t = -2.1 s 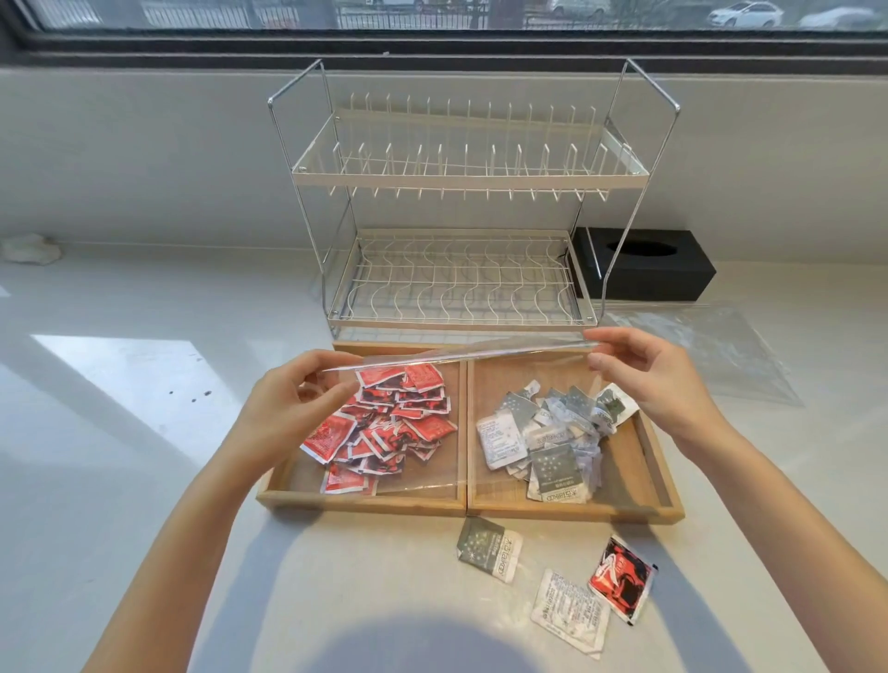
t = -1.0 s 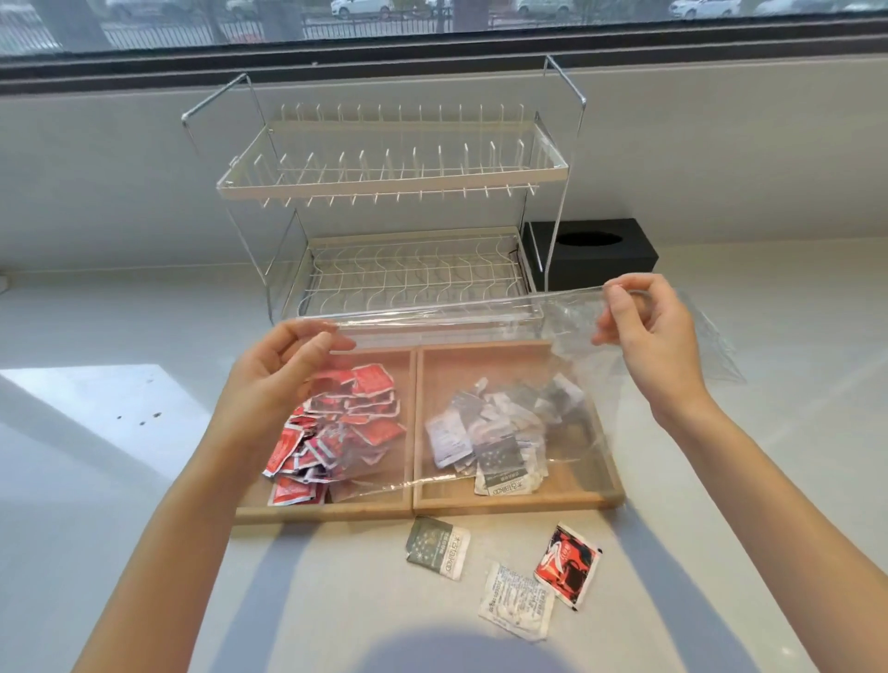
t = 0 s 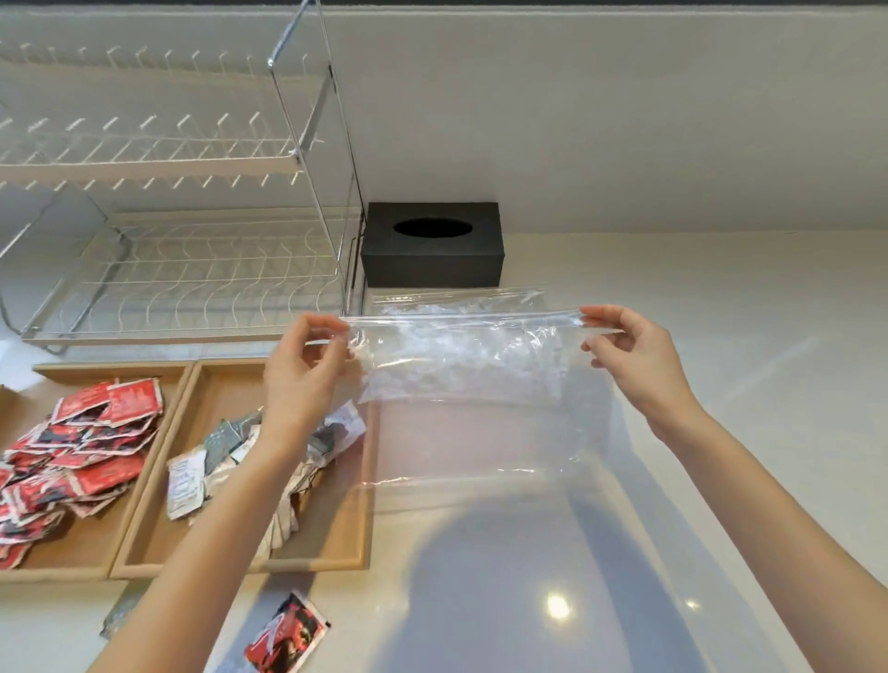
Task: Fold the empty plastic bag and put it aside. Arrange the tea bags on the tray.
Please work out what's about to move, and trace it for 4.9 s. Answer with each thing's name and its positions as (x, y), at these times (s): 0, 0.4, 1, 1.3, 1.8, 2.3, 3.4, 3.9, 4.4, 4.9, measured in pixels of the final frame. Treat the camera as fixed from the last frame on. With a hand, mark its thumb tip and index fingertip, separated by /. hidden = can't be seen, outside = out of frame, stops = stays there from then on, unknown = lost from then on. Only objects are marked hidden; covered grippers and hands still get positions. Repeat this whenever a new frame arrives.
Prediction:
clear plastic zip bag: (475, 402) (475, 351) (464, 359) (467, 358) stops
red and black tea bag: (287, 636) (287, 636) (287, 636) (287, 636) (287, 636) (287, 636) (274, 650) (284, 646) (286, 647) (186, 579)
white printed tea bag: outside outside outside outside outside outside outside outside outside (84, 647)
left hand: (347, 329)/(352, 318) (408, 306)/(379, 277) (448, 332)/(418, 299) (454, 337)/(427, 302) (453, 336)/(425, 299) (414, 391)/(385, 335) (198, 660)/(185, 596) outside/(214, 634) (195, 672)/(208, 648) (86, 628)/(78, 629)
right hand: (590, 332)/(578, 305) (554, 303)/(551, 277) (504, 331)/(510, 295) (497, 335)/(506, 301) (499, 329)/(507, 294) (453, 390)/(460, 337) (262, 656)/(251, 599) (265, 653)/(263, 603) (254, 652)/(268, 633) (165, 558)/(178, 544)

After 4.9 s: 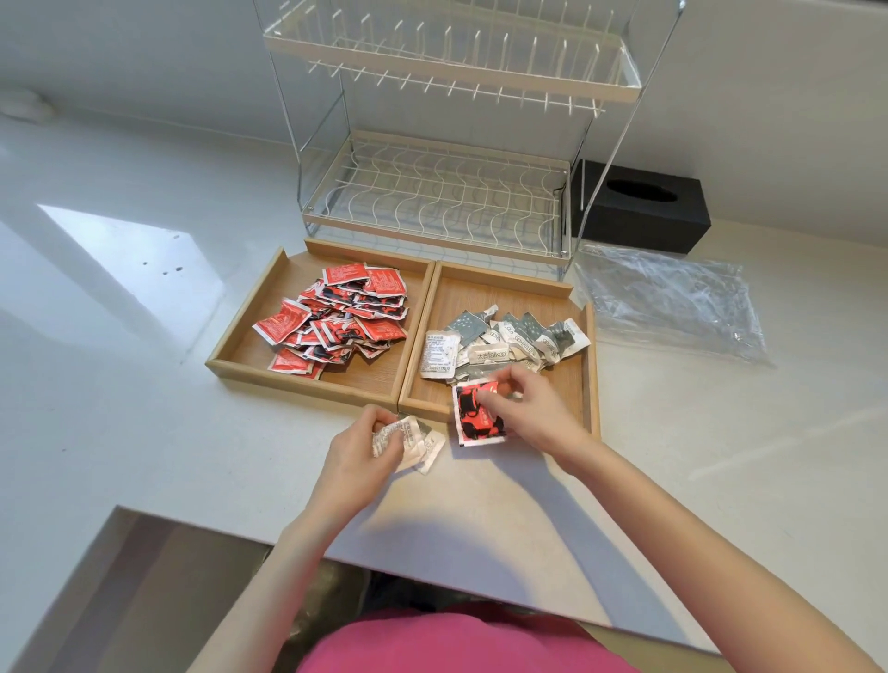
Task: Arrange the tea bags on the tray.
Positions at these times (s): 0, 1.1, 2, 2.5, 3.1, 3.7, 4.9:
red and black tea bag: (479, 412) (385, 350) stops
white printed tea bag: (400, 443) (349, 413) (483, 371) (484, 368) (491, 375) stops
green and white tea bag: (427, 447) (427, 447) (427, 447) (427, 447) (414, 440) (450, 416) (512, 362)
left hand: (398, 430)/(398, 428) (350, 393)/(346, 390) (468, 361)/(471, 344) (423, 393)/(426, 391) (410, 447)/(394, 423) (443, 416)/(442, 395) (513, 341)/(505, 302)
right hand: (476, 390)/(482, 383) (391, 341)/(396, 335) (502, 359)/(502, 350) (467, 392)/(467, 390) (419, 453)/(431, 429) (475, 409)/(472, 395) (539, 355)/(539, 315)

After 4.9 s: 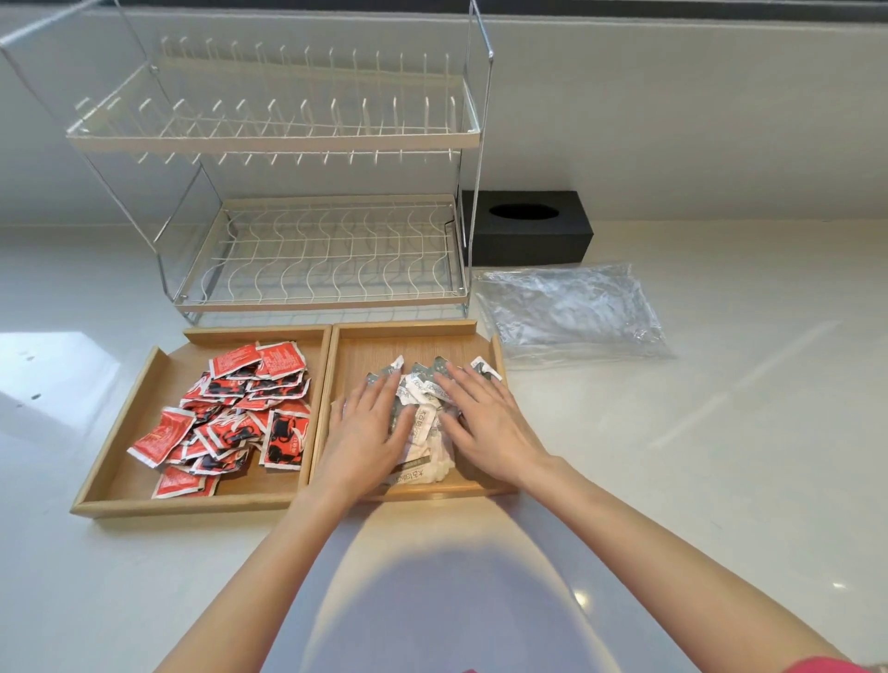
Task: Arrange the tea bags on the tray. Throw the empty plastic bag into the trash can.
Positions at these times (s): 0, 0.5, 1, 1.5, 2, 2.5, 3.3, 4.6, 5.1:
clear plastic zip bag: (569, 314) (569, 314) (569, 314) (552, 310) (564, 329) (581, 361) (420, 564) outside outside
green and white tea bag: (420, 420) (401, 420) (401, 420) (401, 420) (401, 420) (401, 420) (401, 420) (401, 420) hidden
left hand: (414, 401)/(401, 360) (541, 375)/(528, 356) (574, 342)/(575, 352) (559, 333)/(566, 332) (557, 336)/(568, 335) (552, 370)/(529, 349) (342, 570)/(342, 549) outside outside
right hand: (444, 408)/(438, 364) (583, 367)/(575, 328) (586, 286)/(578, 260) (561, 300)/(559, 274) (577, 329)/(579, 287) (622, 324)/(609, 338) (487, 490)/(485, 522) outside outside

